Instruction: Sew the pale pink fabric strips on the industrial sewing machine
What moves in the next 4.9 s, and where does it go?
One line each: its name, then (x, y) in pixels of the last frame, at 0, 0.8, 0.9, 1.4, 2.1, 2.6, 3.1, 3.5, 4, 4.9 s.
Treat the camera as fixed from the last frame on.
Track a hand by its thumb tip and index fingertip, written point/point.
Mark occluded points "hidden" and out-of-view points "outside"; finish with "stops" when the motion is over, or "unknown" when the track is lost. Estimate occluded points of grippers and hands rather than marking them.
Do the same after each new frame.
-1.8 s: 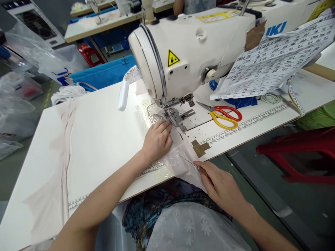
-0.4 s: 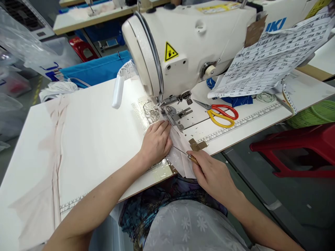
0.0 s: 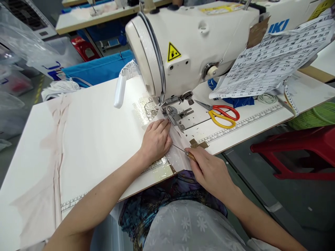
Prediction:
wooden-handled awl: (188, 153) (180, 146) (180, 146) (193, 147) (199, 146) (199, 145) (191, 138) (172, 139) (171, 137) hidden
pale pink fabric strip: (178, 145) (174, 143) (174, 143) (163, 123) (156, 119) (153, 115) (152, 111) (151, 109) (150, 107) (152, 105)
left hand: (169, 134)/(173, 124) (170, 134)/(173, 125) (171, 135)/(174, 125) (172, 136)/(174, 126) (173, 136)/(174, 126) (173, 136)/(174, 126) (170, 131)/(171, 121) (165, 132)/(169, 122) (164, 130)/(168, 121) (112, 142)/(116, 133)
right hand: (193, 157)/(186, 152) (187, 151)/(180, 145) (187, 150)/(180, 145) (198, 152)/(191, 147) (201, 150)/(196, 147) (202, 150)/(196, 146) (191, 144)/(186, 135) (173, 140)/(169, 134) (172, 138)/(170, 132) (173, 146)/(165, 137)

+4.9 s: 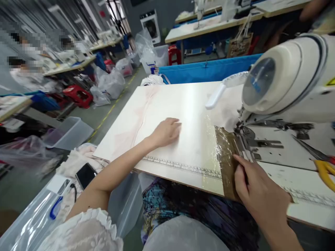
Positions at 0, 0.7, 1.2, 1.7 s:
pale pink fabric strip: hidden hidden (125, 136) (128, 130)
left hand: (178, 130)/(182, 125) (145, 102)/(146, 100) (121, 144)/(124, 145) (125, 133)/(131, 133)

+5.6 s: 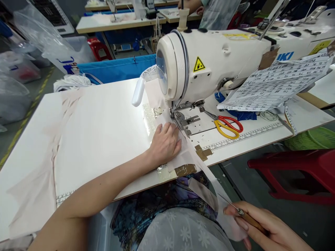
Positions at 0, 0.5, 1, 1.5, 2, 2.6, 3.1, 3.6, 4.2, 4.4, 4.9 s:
wooden-handled awl: (242, 213) (227, 196) (214, 181) (208, 168) (203, 177) (203, 184) (197, 178) (201, 182) (204, 176) (196, 150) (184, 135)
pale pink fabric strip: (195, 158) (189, 150) (186, 144) (185, 141) (183, 139) (182, 141) (182, 145) (183, 145) (178, 146) (173, 135) (170, 131)
left hand: (180, 139)/(179, 130) (183, 140)/(179, 131) (179, 136)/(178, 129) (173, 129)/(174, 128) (175, 132)/(175, 127) (176, 134)/(177, 125) (178, 136)/(179, 129) (176, 134)/(177, 127) (172, 121)/(171, 122) stops
right hand: (237, 215)/(225, 213) (221, 201)/(211, 199) (209, 186)/(200, 186) (202, 174)/(196, 174) (199, 179)/(193, 180) (202, 187)/(192, 183) (196, 181)/(187, 177) (201, 185)/(191, 180) (206, 177)/(193, 173) (199, 154)/(193, 148) (186, 136)/(182, 131)

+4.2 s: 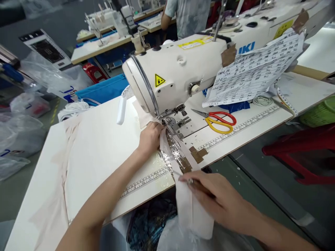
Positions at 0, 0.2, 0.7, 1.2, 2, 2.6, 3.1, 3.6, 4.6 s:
wooden-handled awl: (191, 182) (187, 153) (176, 140) (175, 137) (175, 137) (206, 186) (211, 200) (214, 187) (198, 159)
pale pink fabric strip: (169, 153) (165, 142) (162, 139) (162, 139) (164, 141) (175, 150) (179, 151) (181, 151) (183, 152)
left hand: (163, 128)/(163, 129) (165, 129)/(163, 130) (164, 128)/(164, 130) (164, 127)/(163, 130) (162, 127)/(161, 130) (164, 135)/(168, 133) (164, 140)/(170, 133) (162, 140)/(169, 131) (160, 135)/(170, 132)
right hand: (192, 183)/(180, 180) (190, 157)/(185, 152) (177, 141)/(174, 136) (177, 140)/(174, 136) (176, 139)/(174, 135) (211, 188)/(198, 186) (215, 201)/(202, 200) (210, 190)/(203, 190) (197, 164)/(190, 162)

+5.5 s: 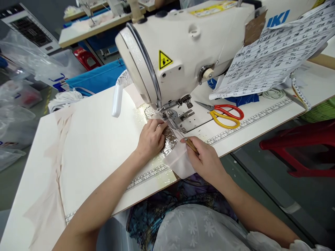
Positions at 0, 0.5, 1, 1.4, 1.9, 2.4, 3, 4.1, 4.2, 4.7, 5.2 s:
wooden-handled awl: (187, 141) (182, 139) (167, 178) (189, 140) (178, 132) (177, 131) (177, 131) (179, 134) (187, 143) (204, 171) (205, 172)
pale pink fabric strip: (178, 152) (175, 150) (165, 153) (171, 146) (167, 143) (167, 142) (167, 142) (169, 145) (173, 148) (182, 156) (183, 157)
left hand: (160, 132)/(169, 125) (161, 132)/(167, 125) (165, 121)/(165, 125) (162, 121)/(162, 125) (161, 122)/(163, 124) (162, 122)/(162, 125) (162, 122)/(161, 124) (160, 124)/(166, 125) (160, 126)/(168, 126) (168, 135)/(173, 127) (164, 138)/(174, 127)
right hand: (189, 147)/(182, 143) (184, 144)/(177, 142) (178, 178)/(163, 181) (190, 145)/(184, 142) (180, 135)/(177, 131) (179, 134)/(176, 129) (179, 134)/(176, 130) (184, 138)/(180, 132) (191, 148)/(186, 142) (211, 175)/(198, 168) (211, 175)/(199, 168)

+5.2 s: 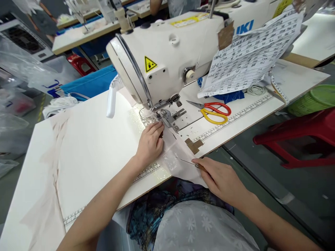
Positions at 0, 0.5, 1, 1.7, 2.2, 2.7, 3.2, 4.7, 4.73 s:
wooden-handled awl: (197, 165) (192, 160) (188, 156) (182, 150) (176, 145) (177, 146) (187, 145) (187, 141) (186, 142)
pale pink fabric strip: (177, 153) (178, 151) (176, 149) (173, 145) (166, 143) (169, 142) (159, 125) (144, 116) (143, 116)
left hand: (159, 136)/(167, 126) (162, 135)/(166, 124) (165, 139)/(167, 127) (164, 139)/(167, 126) (156, 133)/(161, 123) (165, 136)/(168, 127) (167, 137)/(168, 128) (166, 135)/(166, 125) (165, 134)/(166, 125)
right hand: (203, 167)/(191, 162) (199, 163)/(188, 158) (196, 159)/(185, 155) (188, 153)/(179, 148) (181, 150)/(175, 145) (183, 152)/(176, 146) (191, 149)/(185, 146) (188, 147)/(184, 137) (187, 146)/(182, 138)

